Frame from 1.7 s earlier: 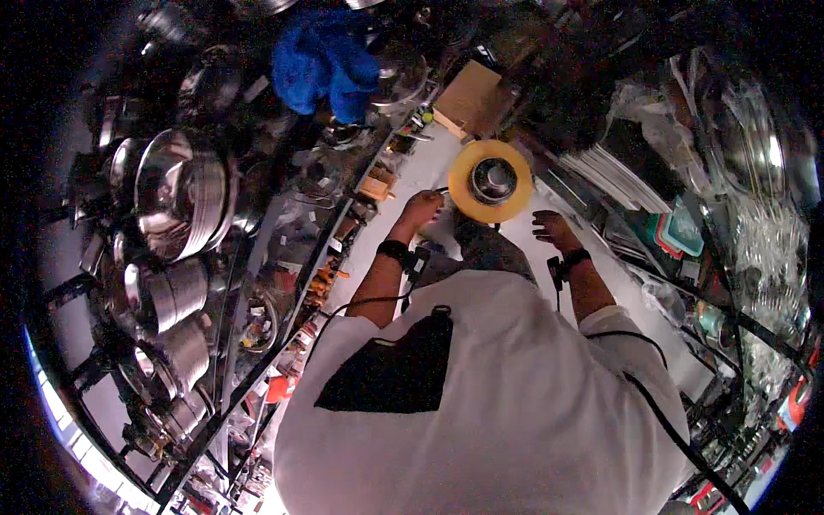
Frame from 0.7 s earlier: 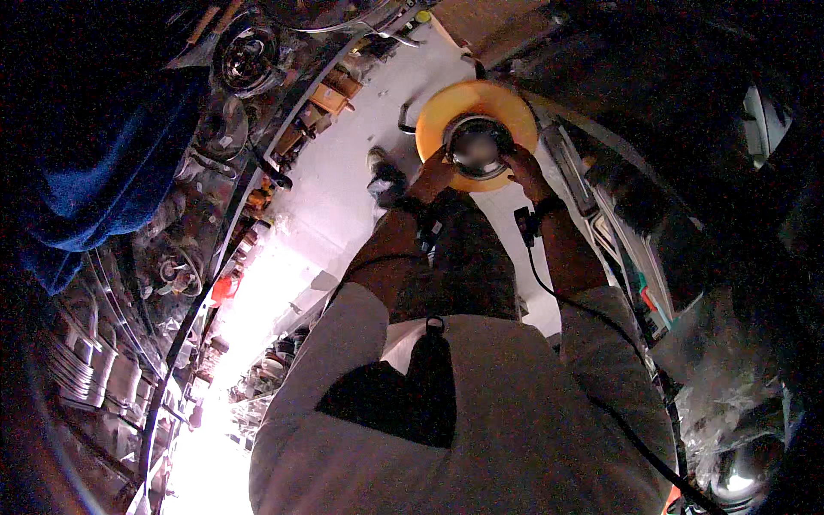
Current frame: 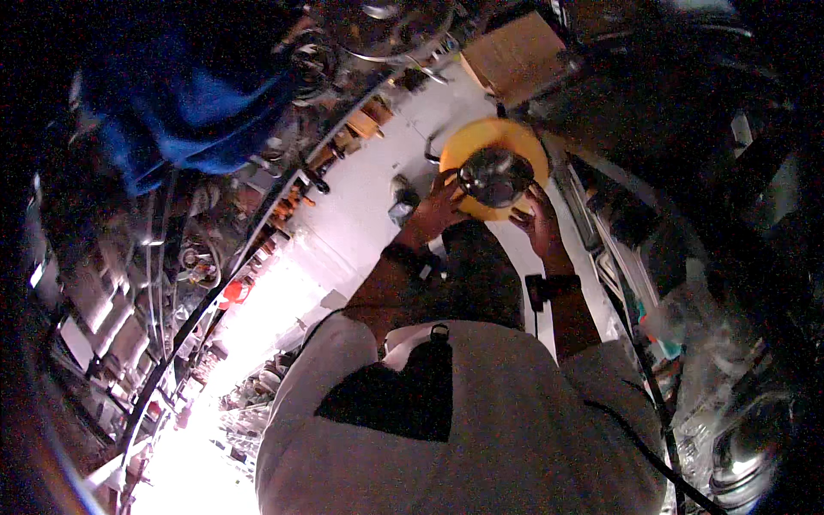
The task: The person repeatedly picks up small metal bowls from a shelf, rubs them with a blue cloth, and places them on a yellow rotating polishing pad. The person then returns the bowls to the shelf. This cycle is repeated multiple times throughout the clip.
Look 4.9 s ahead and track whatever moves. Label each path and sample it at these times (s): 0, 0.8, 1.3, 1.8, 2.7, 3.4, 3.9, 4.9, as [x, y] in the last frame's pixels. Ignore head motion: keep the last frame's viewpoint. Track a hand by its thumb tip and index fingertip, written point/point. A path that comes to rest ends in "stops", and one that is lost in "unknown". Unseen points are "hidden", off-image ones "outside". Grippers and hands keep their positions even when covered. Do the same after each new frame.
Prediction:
small steel bowl: [496, 176] [214, 316] [175, 348] [156, 357] [161, 370] [153, 359] [168, 351] [115, 297]
blue cloth: [187, 103] [187, 103] [132, 314] [183, 351] [241, 381] [199, 403] [205, 406] hidden
left hand: [463, 199]/[467, 183] [235, 291]/[249, 263] [173, 320]/[178, 288] [158, 342]/[156, 308] [160, 350]/[161, 327] [162, 346]/[159, 330] [170, 340]/[167, 321] [146, 311]/[130, 267]

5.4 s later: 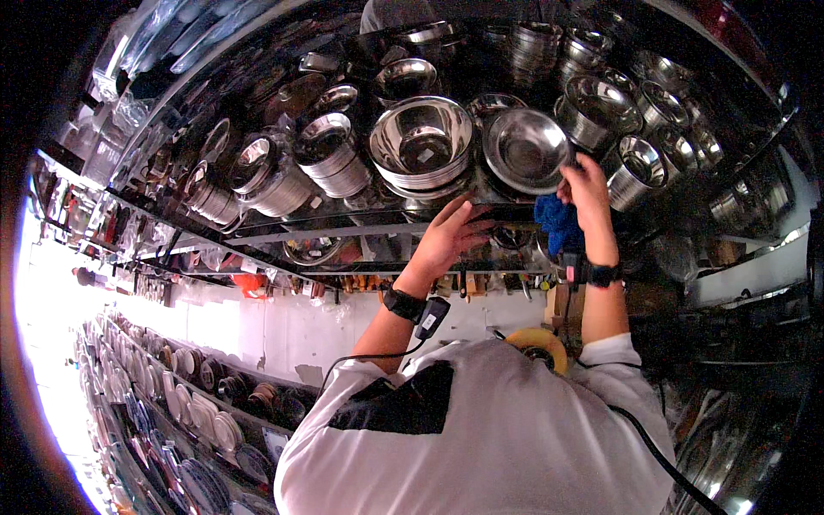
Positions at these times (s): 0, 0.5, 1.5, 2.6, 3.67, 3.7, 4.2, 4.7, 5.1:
small steel bowl: [528, 151] [507, 112] [498, 126] stops
small steel bowl: [538, 357] [538, 357] [538, 357] [538, 357] [534, 363] [534, 364] [533, 367] [543, 353] [527, 318]
left hand: [465, 205]/[471, 194] [409, 233]/[401, 217] [441, 278]/[447, 271] [505, 375]/[504, 365] [506, 375]/[511, 366] [505, 375]/[510, 368] [505, 372]/[511, 369] [512, 366]/[517, 355] [491, 303]/[500, 297]
right hand: [559, 168]/[565, 155] [531, 120]/[537, 114] [529, 317]/[528, 317] [543, 378]/[550, 377] [538, 377]/[543, 376] [539, 377]/[543, 377] [545, 383]/[543, 386] [554, 376]/[554, 374] [561, 328]/[544, 330]

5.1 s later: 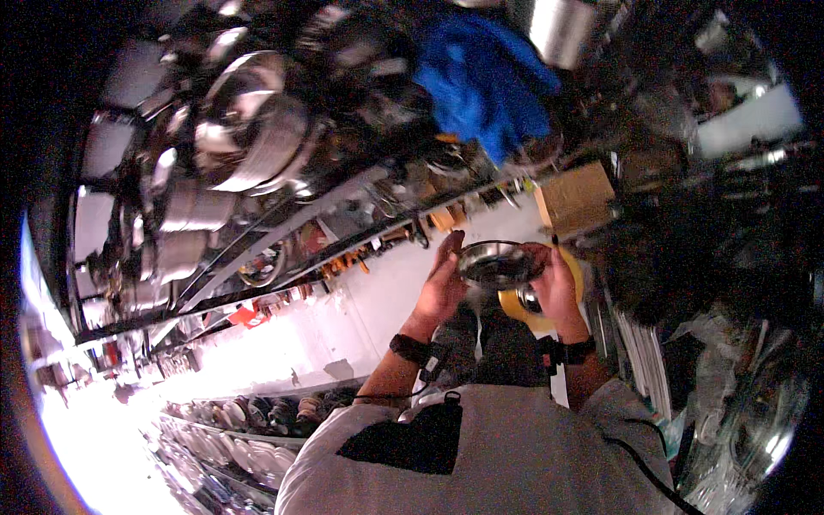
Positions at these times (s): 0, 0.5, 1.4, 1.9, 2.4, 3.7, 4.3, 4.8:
small steel bowl: [498, 264] [326, 282] [244, 295] [245, 308] [269, 316] [264, 291] [267, 296] [289, 279]
blue cloth: [484, 80] [484, 80] [288, 268] [292, 267] [297, 318] [316, 282] [328, 275] [440, 143]
left hand: [449, 254]/[462, 237] [311, 286]/[339, 267] [247, 305]/[254, 270] [242, 312]/[245, 297] [259, 308]/[268, 283] [254, 294]/[259, 274] [253, 297]/[260, 271] [250, 279]/[268, 255]
right hand: [557, 249]/[536, 258] [454, 85]/[465, 27] [303, 316]/[275, 303] [318, 299]/[285, 264] [284, 284]/[278, 257] [292, 294]/[289, 267] [334, 327]/[322, 310] [435, 118]/[451, 64]

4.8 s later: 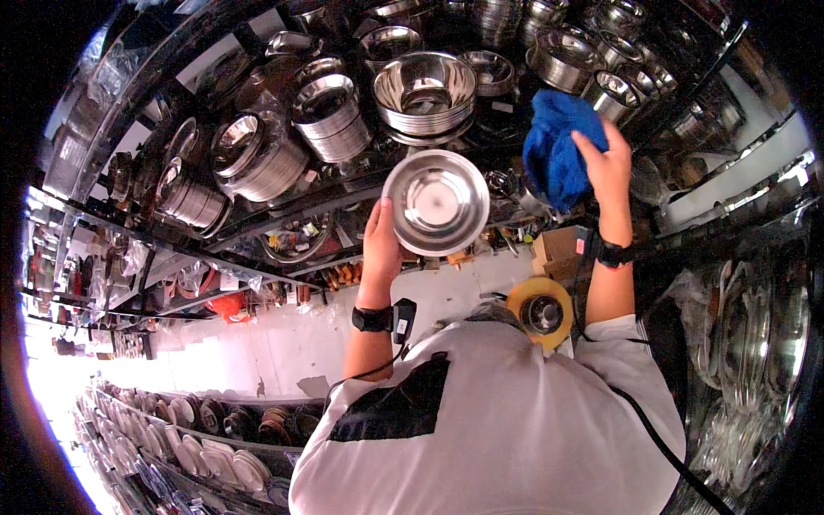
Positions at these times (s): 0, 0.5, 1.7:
small steel bowl: [435, 202] [491, 156] [486, 66]
blue cloth: [561, 148] [545, 123] [545, 137]
left hand: [383, 199]/[398, 191] [452, 162]/[459, 154] [458, 148]/[460, 143]
right hand: [576, 133]/[583, 116] [554, 124]/[563, 107] [513, 70]/[515, 67]

